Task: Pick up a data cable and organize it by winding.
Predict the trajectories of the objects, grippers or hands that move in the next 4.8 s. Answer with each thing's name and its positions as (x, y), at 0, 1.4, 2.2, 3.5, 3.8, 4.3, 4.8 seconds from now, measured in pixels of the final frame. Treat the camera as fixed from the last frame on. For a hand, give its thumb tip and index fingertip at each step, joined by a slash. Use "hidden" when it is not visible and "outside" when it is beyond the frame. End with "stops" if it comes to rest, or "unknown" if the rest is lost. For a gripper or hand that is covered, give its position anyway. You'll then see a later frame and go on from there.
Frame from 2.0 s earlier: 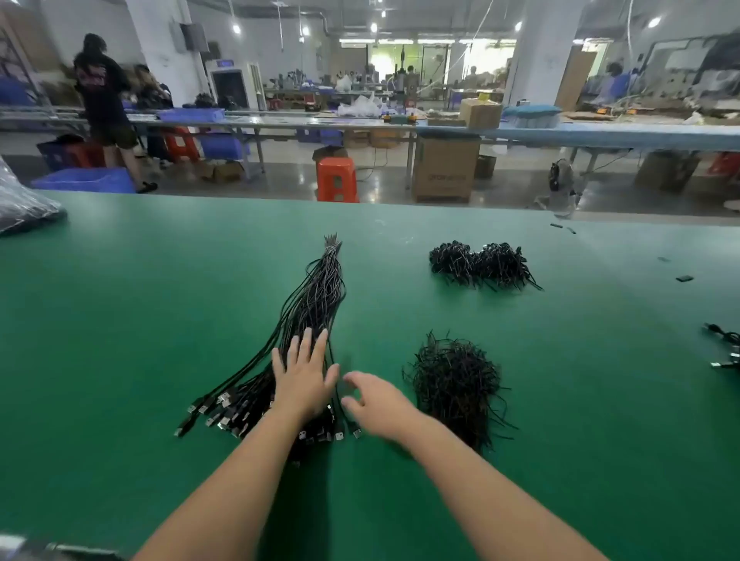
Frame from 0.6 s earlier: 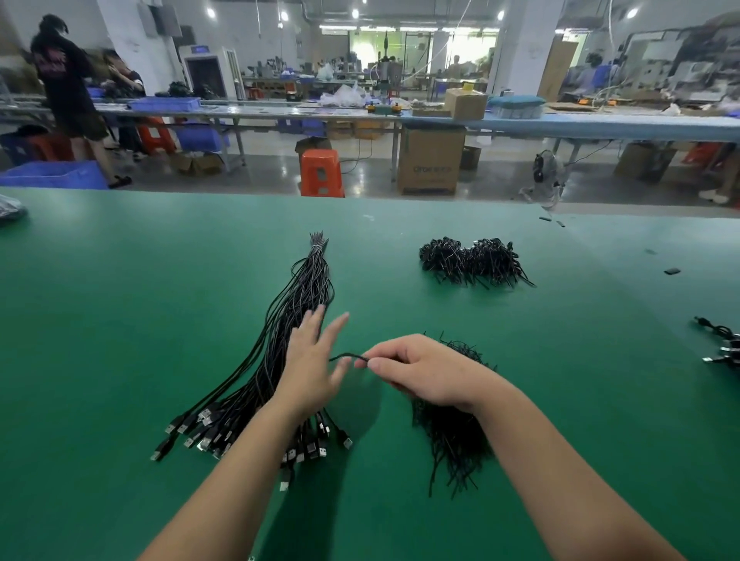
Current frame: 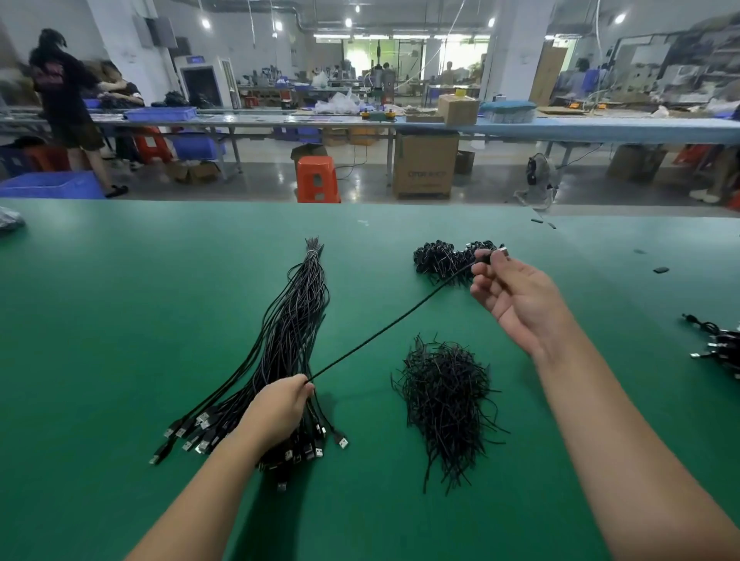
black USB data cable: (330, 367) (369, 400) (378, 436) (348, 381) (347, 392) (362, 388) (353, 378)
left hand: (309, 383)/(300, 400) (360, 306)/(372, 298) (340, 314)/(379, 317) (329, 327)/(353, 333) (364, 370)/(374, 405) (358, 357)/(377, 357) (361, 349)/(384, 371)
right hand: (493, 254)/(476, 257) (391, 314)/(370, 331) (368, 360)/(372, 388) (352, 381)/(360, 409) (371, 377)/(383, 404) (371, 375)/(373, 399) (378, 377)/(379, 397)

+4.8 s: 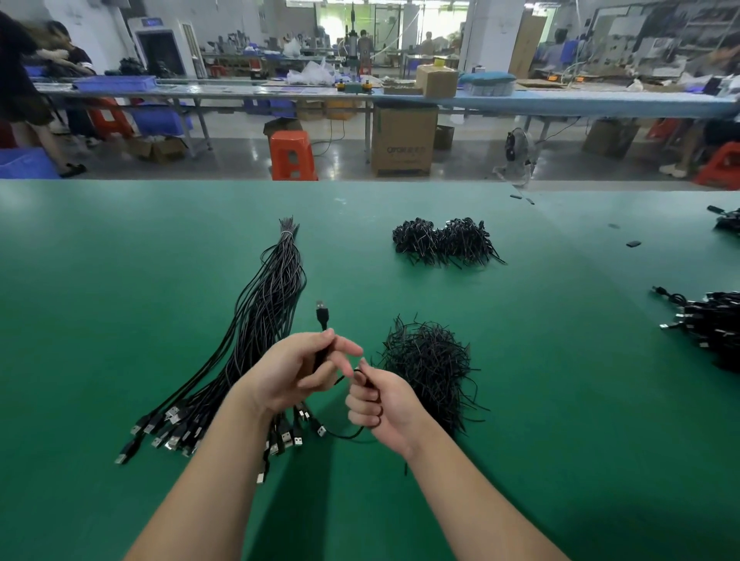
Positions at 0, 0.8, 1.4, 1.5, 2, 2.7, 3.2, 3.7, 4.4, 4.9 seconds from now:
black USB data cable: (330, 364) (315, 347) (331, 346) (337, 350) (350, 357) (347, 348) (353, 342) (433, 317) (449, 322) (447, 320)
black twist tie: hidden hidden hidden hidden hidden hidden hidden hidden (367, 374) (346, 373)
left hand: (337, 335)/(361, 357) (301, 314)/(330, 316) (330, 318)/(341, 335) (338, 320)/(346, 339) (355, 342)/(361, 366) (359, 345)/(352, 359) (361, 339)/(358, 349) (350, 353)/(357, 349) (360, 364)/(363, 365) (333, 370)/(337, 371)
right hand: (356, 362)/(357, 384) (327, 381)/(325, 403) (320, 374)/(324, 348) (324, 376)/(330, 361) (345, 386)/(357, 371) (357, 365)/(357, 360) (360, 356)/(358, 371) (429, 323)/(423, 337) (450, 330)/(445, 345) (449, 328)/(442, 342)

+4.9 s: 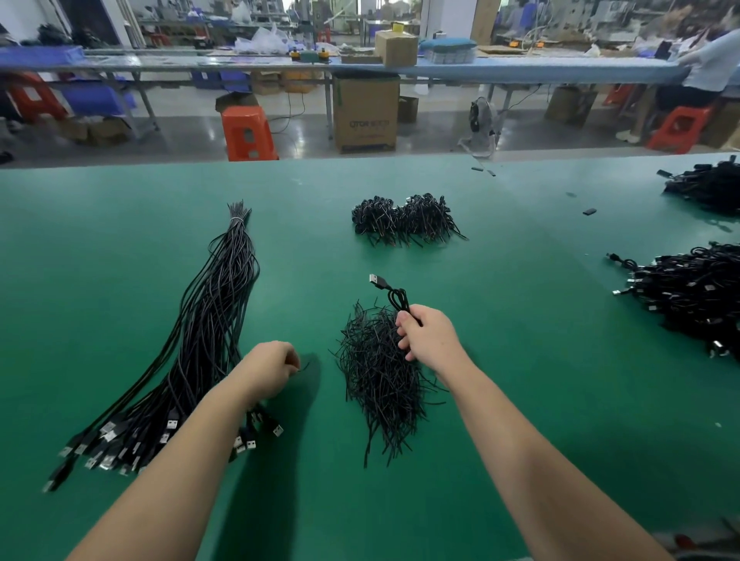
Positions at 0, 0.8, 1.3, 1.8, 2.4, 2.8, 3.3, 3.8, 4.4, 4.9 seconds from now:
black USB data cable: (402, 304) (336, 321) (337, 319) (340, 324) (330, 341) (325, 344) (319, 359) (324, 356) (332, 355) (315, 350)
black twist tie: (303, 367) (334, 336) (332, 333) (338, 338) (334, 330) (329, 329) (323, 344) (327, 349) (331, 348) (312, 347)
left hand: (288, 365)/(293, 365) (333, 336)/(337, 342) (322, 332)/(322, 336) (329, 337)/(325, 338) (327, 331)/(332, 340) (323, 333)/(328, 336) (319, 346)/(324, 349) (322, 338)/(324, 353) (326, 347)/(327, 350) (309, 344)/(306, 351)
right hand: (404, 313)/(398, 327) (341, 328)/(329, 339) (339, 325)/(336, 341) (346, 328)/(354, 344) (334, 340)/(328, 358) (329, 343)/(347, 364) (328, 357)/(341, 367) (329, 357)/(344, 365) (332, 357)/(344, 361) (325, 342)/(336, 304)

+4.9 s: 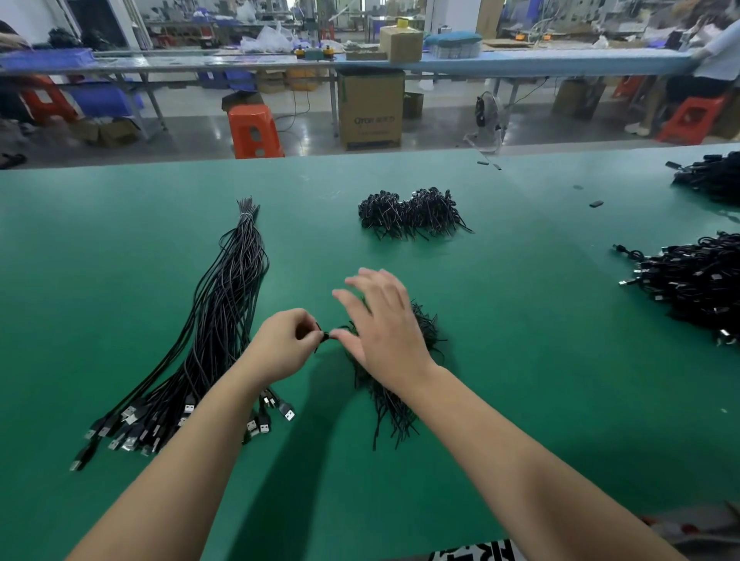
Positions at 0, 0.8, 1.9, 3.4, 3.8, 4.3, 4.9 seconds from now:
black USB data cable: (325, 337) (348, 329) (337, 308) (347, 328) (336, 326) (340, 321) (341, 332)
black twist tie: (323, 334) (337, 318) (331, 309) (330, 320) (333, 324) (328, 315) (342, 326)
left hand: (319, 331)/(316, 338) (329, 320)/(330, 323) (333, 313)/(335, 315) (327, 322)/(322, 327) (328, 326)/(322, 331) (325, 318)/(320, 326) (332, 322)/(334, 327)
right hand: (335, 328)/(345, 291) (338, 309)/(347, 305) (337, 303)/(341, 309) (341, 318)/(330, 312) (336, 318)/(331, 325) (335, 333)/(327, 315) (339, 326)/(328, 341)

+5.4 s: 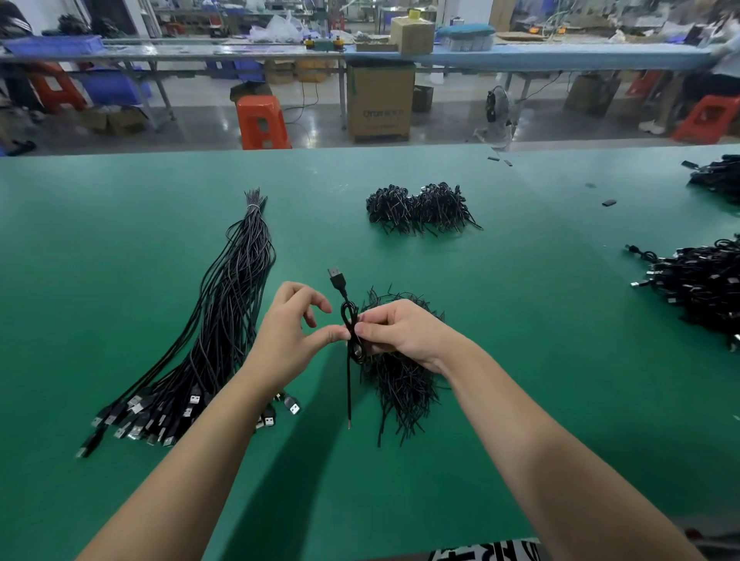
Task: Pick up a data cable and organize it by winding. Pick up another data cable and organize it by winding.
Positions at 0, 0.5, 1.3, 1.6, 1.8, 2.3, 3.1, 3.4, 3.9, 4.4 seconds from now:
black USB data cable: (351, 331) (418, 290) (498, 311) stops
black USB data cable: hidden hidden hidden hidden hidden hidden (266, 318) (279, 299) (292, 307) (342, 342)
left hand: (351, 333)/(330, 315) (323, 348)/(304, 323) (322, 351)/(306, 324) (322, 350)/(306, 324) (322, 350)/(306, 325) (297, 318)/(312, 328) (276, 337)/(277, 323) (282, 303)/(281, 310) (280, 328)/(273, 346) (293, 384)/(297, 343)
right hand: (354, 330)/(345, 334) (413, 290)/(418, 295) (495, 314)/(508, 311) (476, 277)/(493, 277) (407, 263)/(405, 271) (282, 405)/(299, 386) (297, 339)/(291, 340) (339, 278)/(323, 286) (421, 195)/(395, 202) (399, 216)/(388, 228)

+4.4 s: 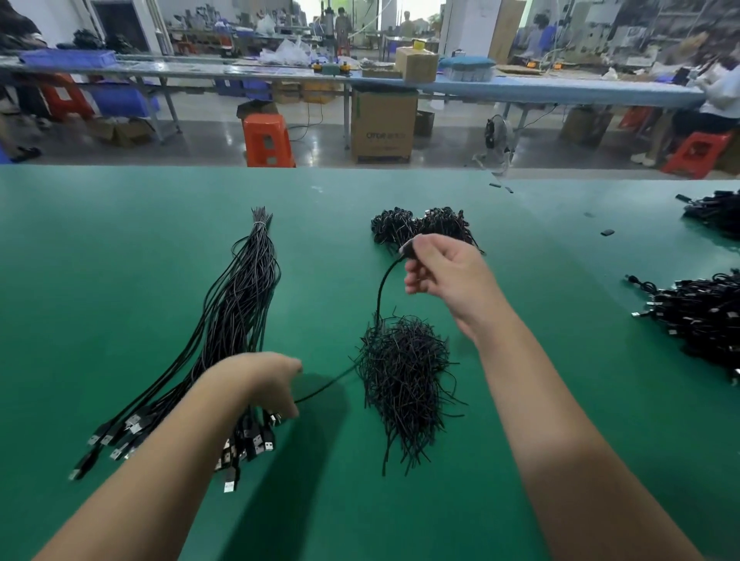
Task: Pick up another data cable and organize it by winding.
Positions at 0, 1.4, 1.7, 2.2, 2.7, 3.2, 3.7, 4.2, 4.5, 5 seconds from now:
black USB data cable: (353, 368) (359, 372) (331, 380) (353, 370) (344, 357) (316, 322) (330, 341) (323, 324) (294, 322) (316, 333)
left hand: (297, 408)/(302, 365) (315, 261)/(353, 258) (291, 240)/(338, 244) (342, 336)/(337, 364) (342, 340)/(340, 362) (282, 275)/(317, 274) (315, 331)/(336, 359) (311, 308)/(329, 305) (253, 261)/(267, 263) (327, 341)/(329, 374)
right hand: (414, 245)/(402, 255) (346, 284)/(332, 311) (315, 322)/(324, 358) (345, 318)/(353, 348) (344, 314)/(346, 346) (324, 323)/(329, 355) (345, 317)/(352, 344) (329, 317)/(335, 344) (330, 327)/(340, 352) (338, 304)/(339, 328)

